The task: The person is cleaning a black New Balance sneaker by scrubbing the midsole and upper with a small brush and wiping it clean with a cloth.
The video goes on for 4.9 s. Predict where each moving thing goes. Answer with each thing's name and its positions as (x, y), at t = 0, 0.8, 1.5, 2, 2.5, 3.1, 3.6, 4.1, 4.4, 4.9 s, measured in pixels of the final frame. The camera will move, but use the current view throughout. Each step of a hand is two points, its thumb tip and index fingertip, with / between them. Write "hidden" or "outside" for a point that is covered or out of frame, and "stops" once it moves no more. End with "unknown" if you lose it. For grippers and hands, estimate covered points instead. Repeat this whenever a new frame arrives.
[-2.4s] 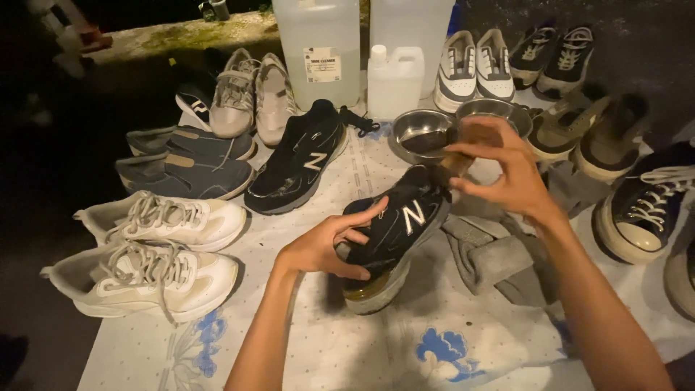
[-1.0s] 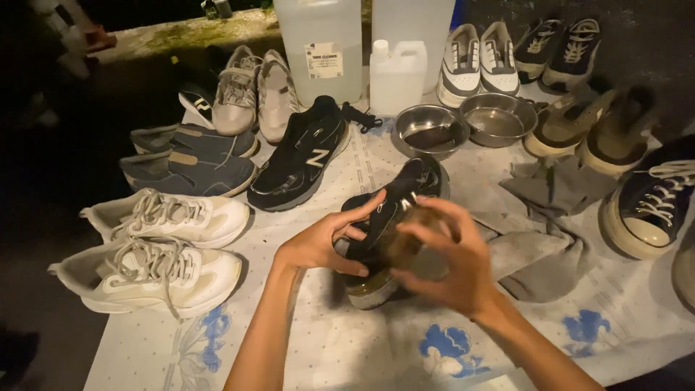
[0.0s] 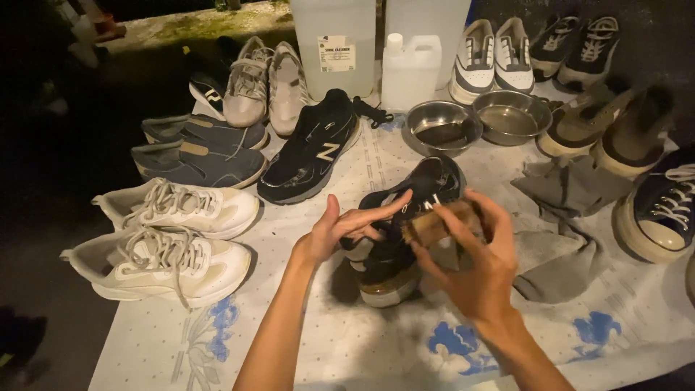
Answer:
small wooden brush: (438, 225) (447, 210) (460, 195) (452, 198) (475, 186) (465, 204) (425, 228) (435, 220) (429, 228) (466, 205)
left hand: (333, 201)/(411, 197) (339, 205)/(406, 204) (378, 272)/(414, 194) (377, 269)/(412, 194) (385, 280)/(409, 196) (384, 282)/(401, 193) (378, 285)/(397, 190) (378, 288)/(402, 191) (371, 288)/(397, 191) (356, 276)/(385, 190)
right hand: (417, 244)/(441, 209) (424, 236)/(440, 198) (444, 213)/(459, 178) (428, 216)/(443, 182) (450, 201)/(470, 171) (448, 220)/(468, 191) (413, 254)/(430, 213) (424, 243)/(437, 209) (420, 253)/(435, 216) (445, 222)/(469, 194)

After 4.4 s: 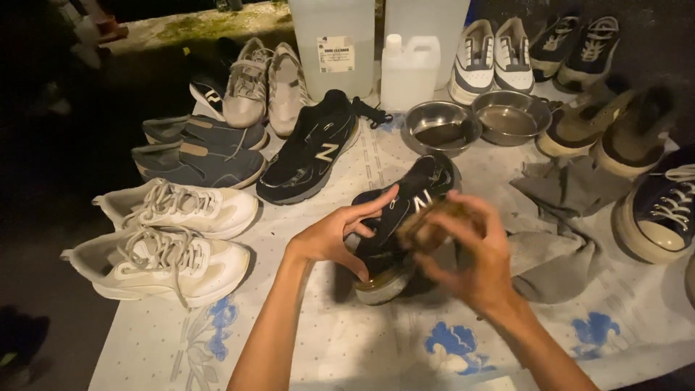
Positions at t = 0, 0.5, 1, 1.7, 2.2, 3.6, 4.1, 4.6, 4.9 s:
black New Balance sneaker: (399, 228) (397, 229) (396, 228) (405, 242) (412, 247) stops
small wooden brush: (428, 227) (465, 204) (455, 206) (488, 186) (470, 204) (492, 201) (503, 178) (504, 181) (480, 199)
left hand: (369, 287)/(395, 190) (355, 275)/(383, 189) (352, 267)/(379, 185) (366, 293)/(403, 209) (388, 303)/(427, 211) (387, 310)/(426, 231) (388, 311)/(427, 227) (389, 301)/(428, 217) (393, 302)/(432, 214)
right hand: (419, 252)/(433, 215) (444, 222)/(467, 193) (434, 236)/(459, 201) (468, 203)/(482, 171) (451, 227)/(456, 189) (473, 223)/(481, 188) (482, 200)/(487, 172) (485, 210)/(489, 174) (471, 227)/(464, 194)

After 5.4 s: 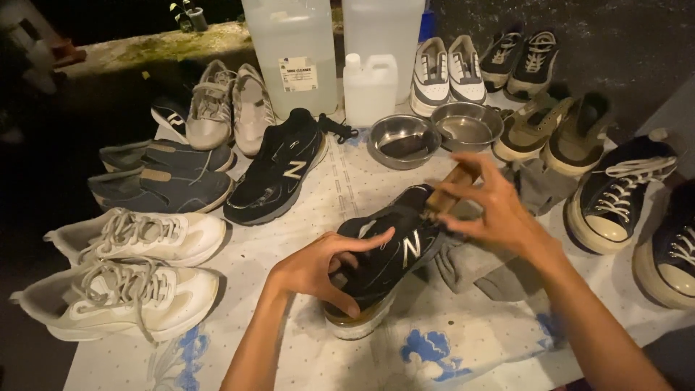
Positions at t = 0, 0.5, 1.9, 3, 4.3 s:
black New Balance sneaker: (381, 260) (380, 258) (377, 257) (372, 250) (370, 247)
small wooden brush: (451, 190) (451, 193) (435, 219) (428, 232) (428, 238)
left hand: (367, 315)/(396, 232) (356, 309)/(383, 234) (360, 312)/(383, 230) (335, 288)/(360, 215) (329, 278)/(351, 212)
right hand: (438, 219)/(432, 183) (441, 222)/(437, 190) (426, 238)/(426, 203) (407, 252)/(424, 220) (405, 258)/(427, 226)

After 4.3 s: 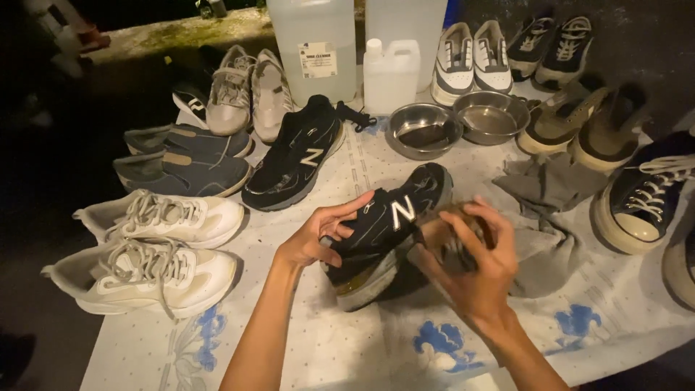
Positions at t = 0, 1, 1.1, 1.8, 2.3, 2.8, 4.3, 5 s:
small wooden brush: (446, 227) (439, 226) (411, 243) (415, 244) (442, 231) (421, 239) (454, 199) (433, 217)
left hand: (344, 264)/(368, 199) (334, 270)/(374, 199) (342, 271)/(375, 200) (335, 268)/(375, 199) (337, 267)/(373, 197) (342, 271)/(375, 198) (349, 279)/(377, 196) (347, 281)/(377, 196)
right hand: (422, 247)/(447, 215) (411, 243)/(439, 215) (381, 266)/(403, 233) (388, 262)/(409, 231) (413, 245)/(445, 218) (391, 252)/(422, 224) (438, 217)/(452, 187) (422, 244)/(432, 209)

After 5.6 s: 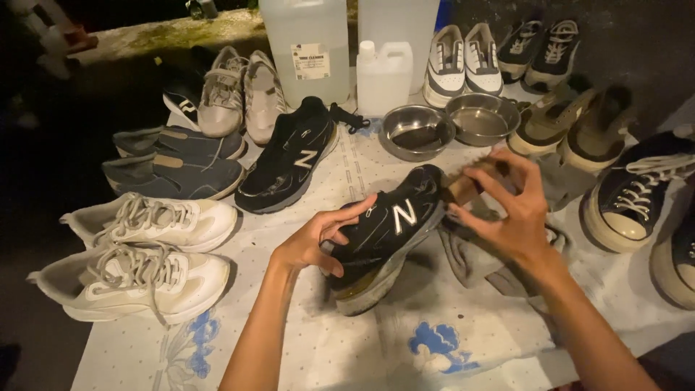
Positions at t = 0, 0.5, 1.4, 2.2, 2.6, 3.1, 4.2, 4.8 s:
small wooden brush: (469, 186) (463, 186) (422, 197) (435, 204) (440, 206) (442, 206) (395, 246) (441, 201)
left hand: (344, 284)/(374, 198) (345, 285)/(375, 198) (347, 292)/(377, 201) (352, 284)/(379, 201) (354, 286)/(381, 201) (357, 293)/(384, 200) (304, 213)/(388, 207) (304, 209)/(379, 210)
right hand: (457, 200)/(470, 170) (447, 210)/(457, 176) (404, 232)/(409, 195) (414, 227)/(434, 192) (425, 222)/(438, 192) (420, 223)/(434, 194) (369, 268)/(391, 231) (422, 223)/(436, 188)

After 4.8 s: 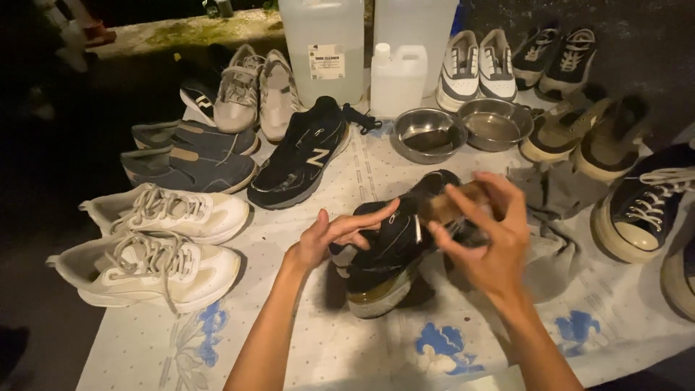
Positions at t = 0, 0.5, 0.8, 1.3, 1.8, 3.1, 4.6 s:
small wooden brush: (453, 203) (437, 208) (455, 190) (455, 191) (471, 169) (470, 176) (480, 185)
left hand: (318, 205)/(390, 210) (329, 223)/(391, 211) (342, 239)/(397, 210) (350, 263)/(406, 213) (327, 255)/(400, 217) (346, 248)/(408, 215) (352, 287)/(394, 205)
right hand: (433, 224)/(449, 190) (418, 225)/(430, 193) (438, 209)/(451, 175) (438, 213)/(446, 181) (455, 190)/(460, 160) (462, 203)/(459, 173) (466, 212)/(474, 179)

